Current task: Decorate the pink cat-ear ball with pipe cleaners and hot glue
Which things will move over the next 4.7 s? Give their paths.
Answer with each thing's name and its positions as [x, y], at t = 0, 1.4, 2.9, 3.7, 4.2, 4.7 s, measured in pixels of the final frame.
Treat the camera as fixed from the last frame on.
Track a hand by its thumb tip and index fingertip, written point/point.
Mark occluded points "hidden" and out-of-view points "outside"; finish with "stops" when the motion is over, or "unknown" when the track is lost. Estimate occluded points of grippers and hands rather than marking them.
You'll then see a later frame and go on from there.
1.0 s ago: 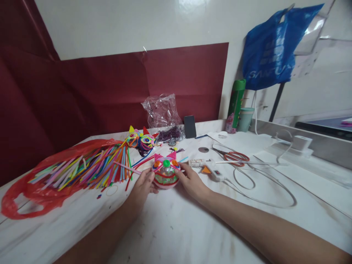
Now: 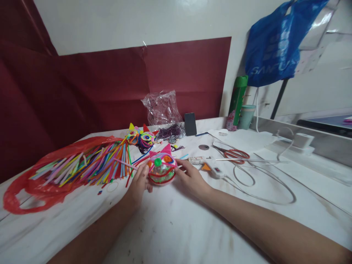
left hand: [148, 166]/[151, 162] [152, 167]/[151, 161] [157, 176]/[148, 163] [162, 185]/[153, 164] [164, 186]/[153, 164] [167, 189]/[154, 165]
right hand: [175, 168]/[171, 161] [174, 169]/[171, 161] [171, 176]/[170, 168] [174, 167]/[176, 164] [173, 166]/[174, 163] [172, 173]/[173, 165]

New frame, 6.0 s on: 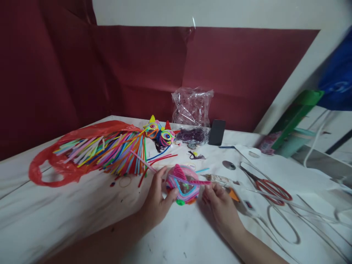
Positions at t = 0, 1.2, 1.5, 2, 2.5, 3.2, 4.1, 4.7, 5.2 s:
pale pink pipe cleaner: [144, 162] [144, 162] [144, 162] [144, 162] [144, 162] [151, 169] [162, 155] [169, 157] [169, 157]
left hand: [175, 189]/[169, 169] [197, 241]/[196, 241] [197, 250]/[184, 262] [193, 232]/[191, 238] [167, 192]/[172, 197] [150, 166]/[150, 165] [155, 151]/[153, 147] unknown
right hand: [206, 184]/[209, 196] [203, 182]/[204, 198] [203, 183]/[204, 199] [203, 184]/[204, 203] [203, 184]/[204, 200] [203, 185]/[204, 202] [202, 184]/[202, 199] [202, 183]/[202, 198] [204, 182]/[204, 196]

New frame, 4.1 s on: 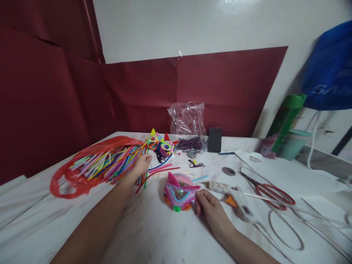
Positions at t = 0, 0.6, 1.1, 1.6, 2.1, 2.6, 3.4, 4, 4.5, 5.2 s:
magenta pipe cleaner: [161, 168] hidden hidden hidden [185, 196] [189, 191] [187, 197] [183, 193] [184, 194] [184, 190]
right hand: [196, 190]/[198, 205] [196, 189]/[198, 204] [198, 187]/[200, 202] [184, 235]/[176, 225] [190, 199]/[189, 202] [193, 200]/[190, 202] [195, 203]/[185, 199] [195, 205]/[185, 196] [195, 205]/[186, 198] [198, 202]/[190, 196]

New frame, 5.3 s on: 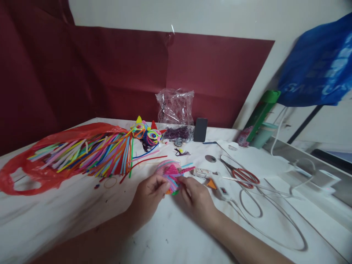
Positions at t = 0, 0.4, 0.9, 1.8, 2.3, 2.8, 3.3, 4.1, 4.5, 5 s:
magenta pipe cleaner: [174, 182] [173, 189] [173, 191] [174, 191] [172, 190] [175, 192] [173, 191] [189, 210] [189, 210] [160, 201]
left hand: [168, 183]/[166, 188] [171, 191]/[168, 199] [172, 194]/[170, 200] [175, 194]/[170, 201] [174, 185]/[168, 200] [178, 191]/[169, 205] [169, 192]/[170, 198] [167, 179]/[158, 162] [167, 178]/[158, 160] [166, 172]/[159, 160]
right hand: [183, 186]/[176, 182] [176, 191]/[176, 198] [175, 193]/[179, 201] [175, 190]/[179, 201] [176, 190]/[176, 197] [178, 192]/[178, 199] [178, 195]/[177, 202] [188, 183]/[187, 186] [183, 190]/[176, 187] [163, 211]/[161, 206]

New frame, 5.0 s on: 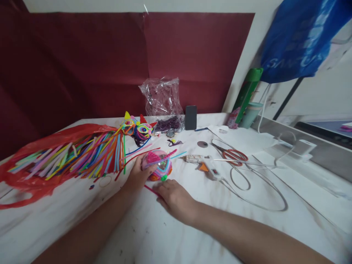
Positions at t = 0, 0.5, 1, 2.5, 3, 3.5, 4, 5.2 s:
magenta pipe cleaner: [155, 192] [160, 201] [175, 176] [169, 179] [172, 182] [169, 180] [170, 181] [174, 182]
left hand: [157, 164]/[151, 154] [156, 165]/[151, 155] [161, 173]/[152, 156] [156, 165]/[154, 157] [158, 166]/[154, 157] [161, 173]/[154, 158] [159, 172]/[153, 158] [163, 176]/[153, 157]
right hand: [159, 200]/[157, 196] [164, 197]/[162, 203] [173, 176]/[169, 180] [171, 179]/[163, 178] [171, 179]/[163, 179] [170, 181]/[161, 177] [171, 181]/[162, 177] [174, 180]/[165, 180]

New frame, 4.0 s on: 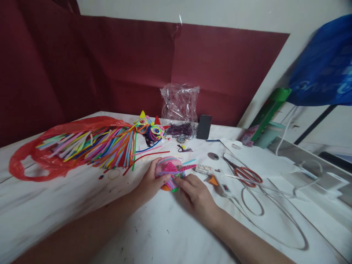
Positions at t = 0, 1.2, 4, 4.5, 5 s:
white hot glue gun: [214, 176] [214, 176] [214, 175] [236, 155] [210, 187]
magenta pipe cleaner: [180, 186] [184, 188] [176, 193] stops
right hand: [181, 186]/[172, 180] [184, 186]/[175, 183] [219, 182]/[223, 186] [230, 168]/[245, 180] [208, 199]/[202, 199]

